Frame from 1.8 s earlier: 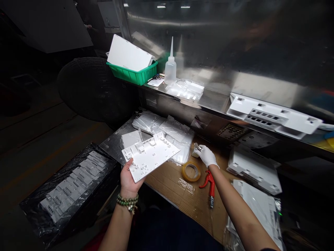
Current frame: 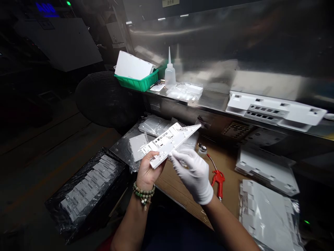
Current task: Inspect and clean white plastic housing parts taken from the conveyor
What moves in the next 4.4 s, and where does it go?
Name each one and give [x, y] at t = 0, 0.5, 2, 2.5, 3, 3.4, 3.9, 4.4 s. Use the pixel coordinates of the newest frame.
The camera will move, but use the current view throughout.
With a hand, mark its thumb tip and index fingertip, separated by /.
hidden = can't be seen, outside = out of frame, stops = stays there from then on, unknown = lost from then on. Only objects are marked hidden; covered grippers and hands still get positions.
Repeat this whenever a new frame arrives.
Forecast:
white plastic housing: [171, 142] [171, 142] [165, 139] [161, 142] [158, 152] [161, 157] [172, 171] [177, 172]
small white wipe: [171, 155] [165, 160] [164, 173] [169, 171] [198, 146] [204, 147] [207, 136] [182, 150]
left hand: [160, 154]/[161, 142] [163, 156]/[166, 144] [156, 142]/[160, 134] [154, 144]/[155, 136] [140, 160]/[147, 142] [144, 167]/[147, 148] [154, 177]/[152, 155] [175, 175]/[168, 154]
right hand: [175, 157]/[173, 153] [173, 162]/[170, 157] [169, 177]/[164, 173] [172, 173]/[167, 171] [203, 149]/[201, 146] [205, 150]/[203, 147] [208, 139]/[207, 135] [184, 155]/[184, 150]

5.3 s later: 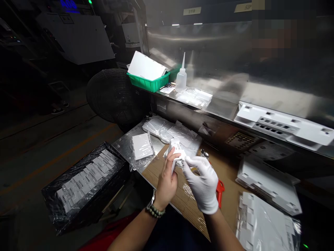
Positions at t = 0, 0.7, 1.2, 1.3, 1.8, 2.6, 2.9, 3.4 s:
white plastic housing: [176, 152] [178, 167] [180, 164] [180, 164] [172, 167] [129, 193] [109, 223] [127, 214]
red air blow gun: [220, 190] [220, 190] [220, 190] [220, 190] [217, 191] [189, 211] outside outside
left hand: [173, 173]/[181, 155] [158, 168]/[157, 150] [144, 153]/[163, 153] [145, 153]/[163, 153] [145, 156]/[159, 152] [115, 199]/[117, 190] [107, 225]/[106, 218] [115, 222]/[115, 211]

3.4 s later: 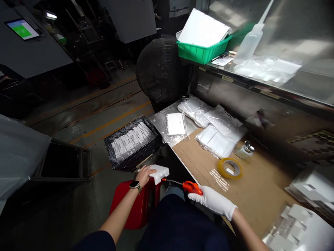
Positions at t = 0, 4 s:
white plastic housing: [158, 172] [266, 200]
red air blow gun: [192, 188] [268, 204]
left hand: [149, 174]/[150, 167] [252, 168]/[271, 172]
right hand: [189, 194]/[191, 195] [268, 221]/[273, 216]

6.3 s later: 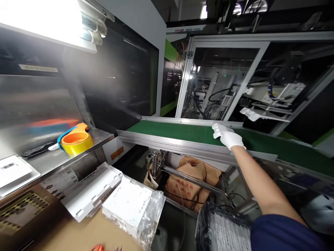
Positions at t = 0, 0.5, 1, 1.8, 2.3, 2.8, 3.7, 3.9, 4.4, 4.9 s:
white plastic housing: hidden [152, 154] outside outside hidden hidden hidden hidden hidden hidden

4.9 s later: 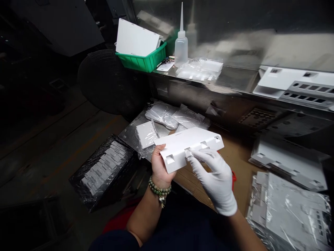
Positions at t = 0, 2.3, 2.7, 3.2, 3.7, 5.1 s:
white plastic housing: [189, 147] [199, 155] [201, 149] [205, 155] [207, 157] [175, 138]
small white wipe: [188, 152] hidden [243, 152] [243, 152] hidden [226, 147]
left hand: [166, 144]/[171, 135] [166, 139]/[170, 137] [179, 152]/[181, 148] [172, 156]/[182, 154] [170, 138]/[185, 137] [150, 135]/[162, 125]
right hand: [191, 160]/[190, 153] [243, 157]/[239, 150] [257, 152]/[251, 150] [246, 153]/[239, 153] [254, 165]/[248, 160] [232, 151]/[230, 148]

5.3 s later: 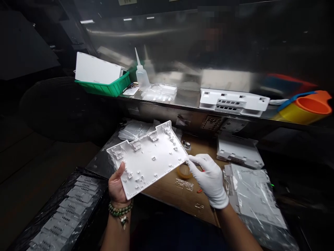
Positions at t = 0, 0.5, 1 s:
white plastic housing: [149, 158] [157, 175] [163, 175]
small white wipe: [188, 159] [186, 138] [185, 145]
left hand: [125, 163]/[133, 155] [131, 175]/[131, 154] [152, 174]/[147, 157]
right hand: [190, 160]/[189, 156] [189, 141]/[187, 138] [186, 146]/[186, 145]

